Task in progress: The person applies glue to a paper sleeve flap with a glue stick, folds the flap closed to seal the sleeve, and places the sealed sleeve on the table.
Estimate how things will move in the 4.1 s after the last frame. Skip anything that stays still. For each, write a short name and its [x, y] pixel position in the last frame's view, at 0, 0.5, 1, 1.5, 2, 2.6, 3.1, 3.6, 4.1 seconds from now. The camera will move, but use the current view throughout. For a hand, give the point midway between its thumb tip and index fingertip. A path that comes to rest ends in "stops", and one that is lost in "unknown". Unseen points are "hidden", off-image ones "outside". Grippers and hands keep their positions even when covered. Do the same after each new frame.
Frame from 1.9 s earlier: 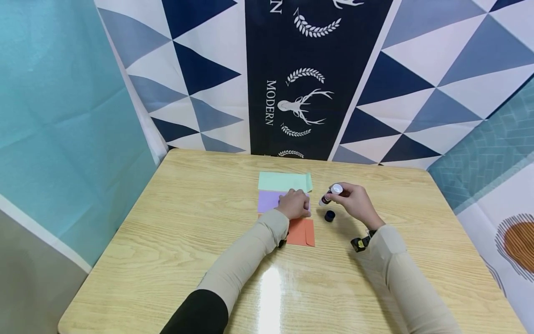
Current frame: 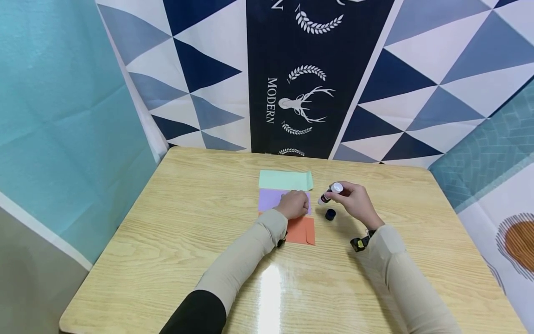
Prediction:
glue stick: [330, 193] [330, 192] [331, 194] [330, 194] [329, 196] [327, 184] [324, 172] [315, 167] [309, 167]
left hand: [315, 211] [315, 211] [306, 197] [300, 186] [299, 186] [301, 183] [301, 184] [305, 184] [306, 185]
right hand: [337, 192] [337, 191] [338, 192] [337, 193] [336, 194] [333, 183] [329, 172] [321, 167] [316, 168]

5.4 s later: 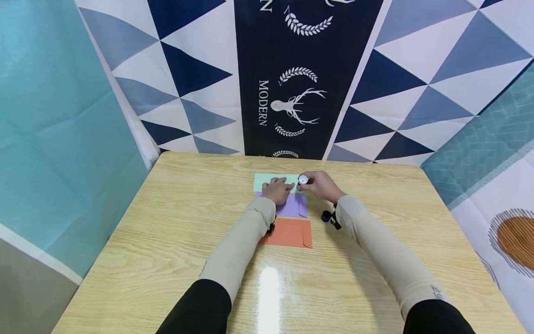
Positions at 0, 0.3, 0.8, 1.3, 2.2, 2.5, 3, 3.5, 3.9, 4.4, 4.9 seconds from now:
glue stick: [302, 183] [306, 173] [301, 171] [301, 177] [307, 178] [306, 172] [304, 169] [303, 171] [301, 175] [303, 181] [307, 181]
right hand: [307, 185] [310, 173] [306, 172] [306, 180] [313, 178] [311, 173] [309, 170] [307, 171] [306, 178] [309, 185] [312, 182]

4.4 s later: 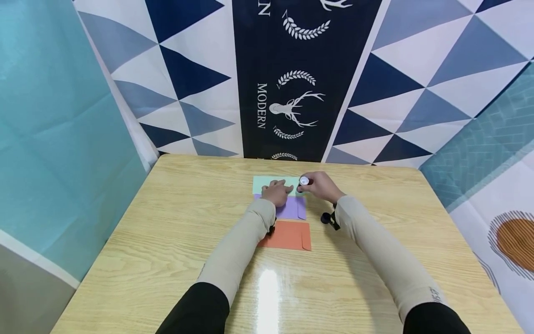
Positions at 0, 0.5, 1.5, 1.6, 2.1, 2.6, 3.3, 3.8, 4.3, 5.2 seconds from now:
glue stick: [302, 184] [305, 183] [312, 180] [313, 181] [316, 181] stops
left hand: [299, 188] [299, 188] [301, 189] [301, 188] [309, 183] [310, 184] [307, 186] stops
right hand: [307, 188] [311, 184] [318, 182] stops

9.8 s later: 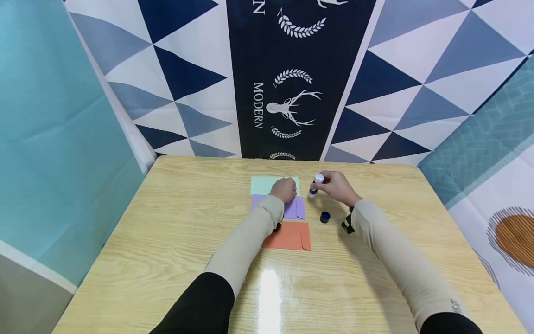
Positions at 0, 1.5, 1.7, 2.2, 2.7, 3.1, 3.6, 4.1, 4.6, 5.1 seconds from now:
glue stick: [316, 185] [319, 185] [321, 187] [324, 189] [325, 196] [322, 206] [320, 212] [317, 211] stops
left hand: [302, 193] [301, 193] [297, 193] [302, 197] [307, 202] [311, 207] [320, 217] stops
right hand: [321, 185] [326, 184] [327, 185] [331, 188] [332, 194] [329, 203] [327, 209] [325, 209] [327, 208] [329, 211]

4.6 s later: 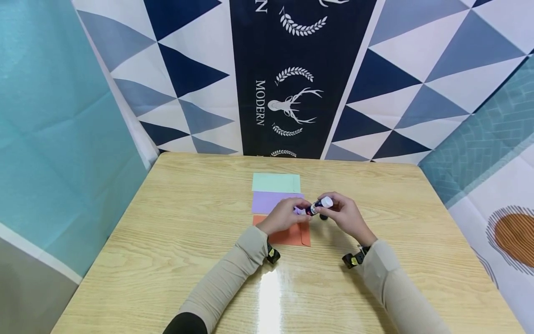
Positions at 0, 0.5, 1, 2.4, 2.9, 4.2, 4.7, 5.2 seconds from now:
right hand: [326, 204] [329, 208] [330, 212] [326, 220] [324, 220] [325, 224] [327, 224] [326, 228]

